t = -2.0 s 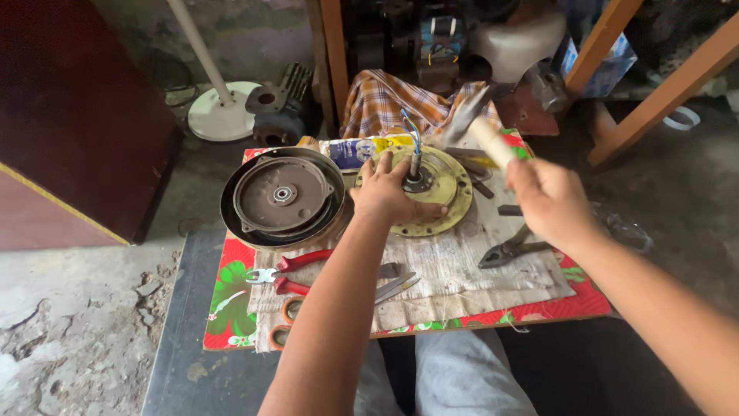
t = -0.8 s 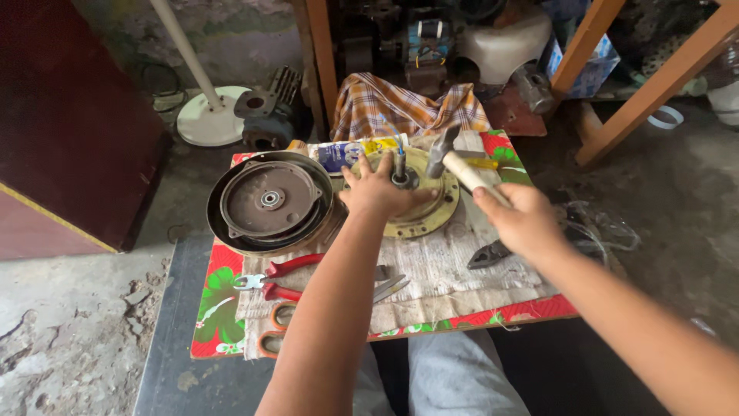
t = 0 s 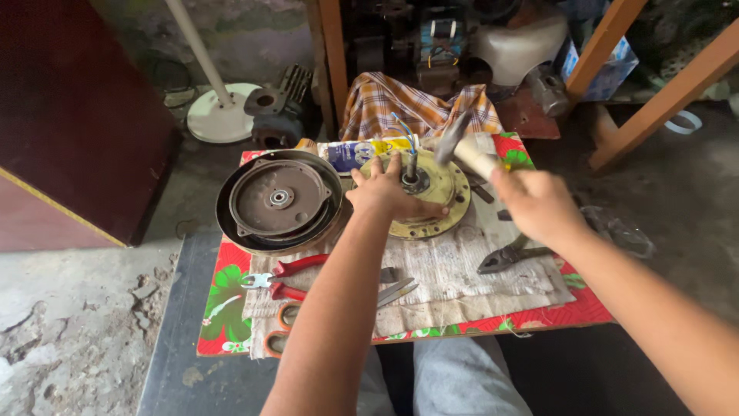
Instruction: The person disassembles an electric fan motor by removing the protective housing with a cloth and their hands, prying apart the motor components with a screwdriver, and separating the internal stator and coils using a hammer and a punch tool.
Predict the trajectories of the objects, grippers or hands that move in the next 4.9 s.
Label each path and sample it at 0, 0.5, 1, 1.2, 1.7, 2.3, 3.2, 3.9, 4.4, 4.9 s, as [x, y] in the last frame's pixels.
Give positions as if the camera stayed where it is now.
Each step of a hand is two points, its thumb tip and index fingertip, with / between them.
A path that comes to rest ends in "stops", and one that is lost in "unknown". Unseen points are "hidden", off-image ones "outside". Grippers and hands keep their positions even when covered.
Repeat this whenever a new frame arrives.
hammer with pale handle: [475, 156] [496, 109] [466, 182] [490, 161] [494, 167] [519, 160] [503, 170] [482, 183] stops
fan motor stator with copper coils and cream cover: [416, 192] [416, 192] [417, 196] [416, 198] [421, 185] [426, 169] [407, 184] [406, 194] [418, 196] [424, 193]
left hand: [444, 224]/[396, 153] [445, 221]/[397, 151] [443, 227]/[399, 152] [447, 227]/[396, 156] [440, 167]/[400, 148] [403, 135]/[405, 127] [379, 151]/[411, 127] [381, 170]/[412, 149] [403, 185]/[431, 167] [403, 185]/[427, 165]
right hand: [496, 175]/[506, 202] [513, 142]/[508, 172] [482, 201]/[503, 219] [508, 179]/[505, 204] [506, 187]/[501, 208] [525, 180]/[511, 204] [504, 189]/[515, 193] [487, 200]/[496, 190] stops

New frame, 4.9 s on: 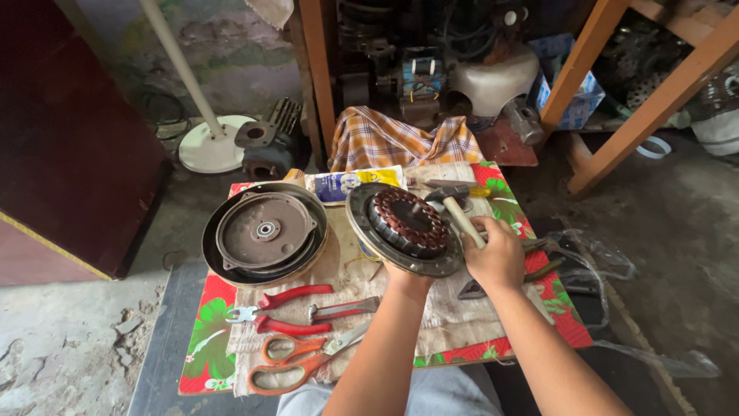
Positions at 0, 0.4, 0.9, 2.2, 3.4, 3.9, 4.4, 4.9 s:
hammer with pale handle: [461, 217] [461, 220] [459, 219] [442, 224] stops
left hand: [383, 222]/[406, 202] [388, 222]/[410, 205] [393, 218]/[410, 203] [372, 201]/[374, 192] stops
right hand: [465, 236]/[473, 222] [465, 237]/[474, 223] [473, 251]/[452, 224] [449, 243]/[444, 218] [413, 249]/[416, 237] [414, 253]/[418, 237] [418, 244]/[420, 236] [486, 200]/[479, 173]

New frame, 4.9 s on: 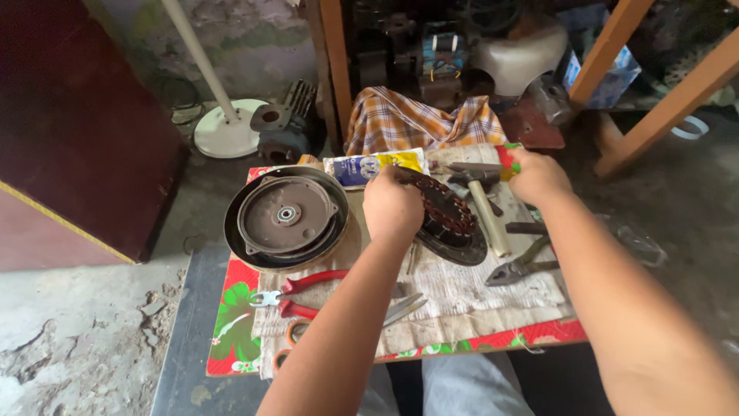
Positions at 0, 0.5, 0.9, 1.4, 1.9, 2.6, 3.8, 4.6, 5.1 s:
yellow-handled screwdriver: [503, 169] [507, 167] [593, 124] [609, 198] [568, 255] [561, 253] [581, 195] [595, 194] [578, 188]
flat rusty metal chisel: [477, 168] [517, 154] [518, 161] stops
left hand: [406, 187]/[404, 179] [402, 185]/[401, 177] [404, 187]/[392, 176] [422, 198]/[424, 185] [422, 189]/[417, 185] [417, 186]/[413, 184] stops
right hand: [518, 182]/[511, 153] [535, 170]/[536, 159] [622, 101]/[627, 94] [562, 196]/[587, 185] [515, 240]/[540, 229] [519, 239]/[547, 234] [561, 197]/[570, 195] [573, 187]/[597, 187] [551, 186]/[561, 183]

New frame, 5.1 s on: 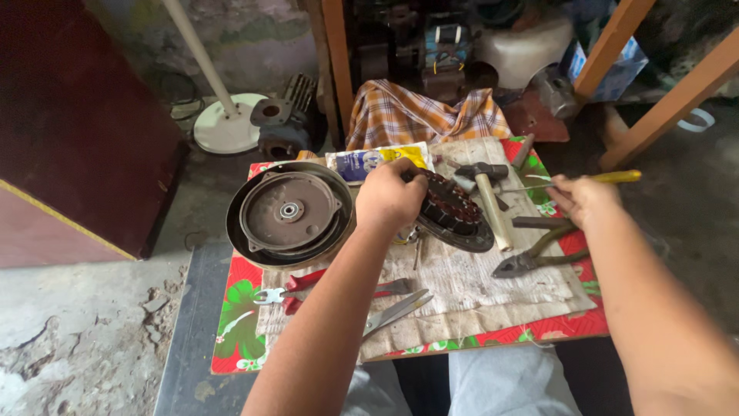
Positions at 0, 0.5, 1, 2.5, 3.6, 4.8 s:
yellow-handled screwdriver: [583, 180] [604, 195] [560, 264] [561, 260] [563, 219] [497, 185]
right hand: [555, 178]/[566, 175] [575, 182]/[602, 177] [506, 244]/[531, 235] [509, 242]/[536, 233] [507, 212]/[529, 205] [498, 206]/[505, 189]

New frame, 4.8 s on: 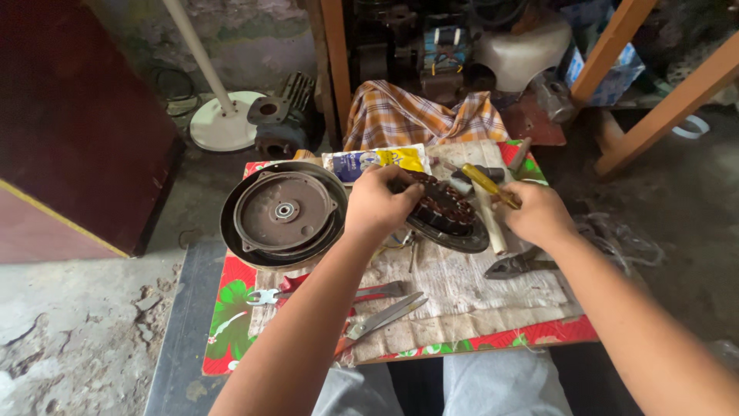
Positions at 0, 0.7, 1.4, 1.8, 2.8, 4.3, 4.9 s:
fan motor stator with copper coils and cream cover: [438, 211] [417, 205] [413, 211] stops
left hand: [419, 188]/[408, 185] [394, 201]/[382, 195] [389, 205]/[381, 199] [388, 206]/[380, 199] [406, 236]/[410, 213] [404, 221]/[399, 216] [404, 224]/[399, 217]
right hand: [495, 209]/[502, 192] [457, 205]/[441, 186] [436, 227]/[434, 217] [434, 224]/[435, 218] [428, 225]/[428, 218] stops

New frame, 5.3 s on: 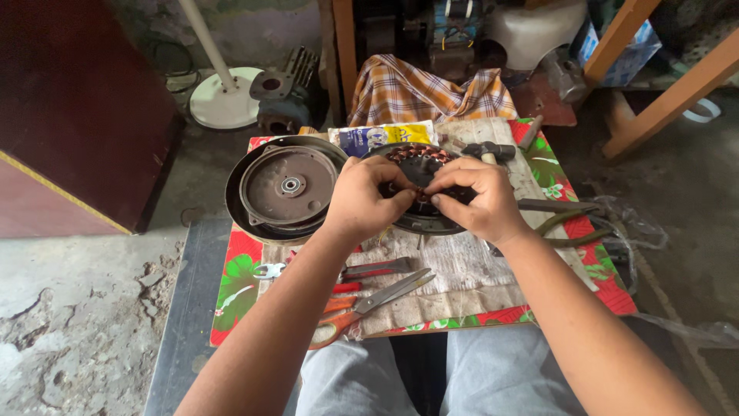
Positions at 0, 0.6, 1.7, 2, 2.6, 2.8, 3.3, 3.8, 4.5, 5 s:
left hand: [406, 199]/[404, 192] [387, 206]/[400, 153] [402, 207]/[404, 184] [394, 202]/[396, 181] [385, 201]/[388, 180] [385, 201]/[388, 180] [387, 200]/[388, 182] [410, 195]/[391, 188] [405, 193]/[385, 161] [399, 192]/[382, 152]
right hand: [435, 201]/[432, 190] [438, 198]/[437, 190] [465, 175]/[453, 171] [453, 176]/[443, 173] [432, 180]/[423, 183] [431, 180]/[422, 183] [437, 178]/[429, 177] [434, 191]/[428, 185] [460, 165]/[447, 157] [452, 174]/[441, 161]

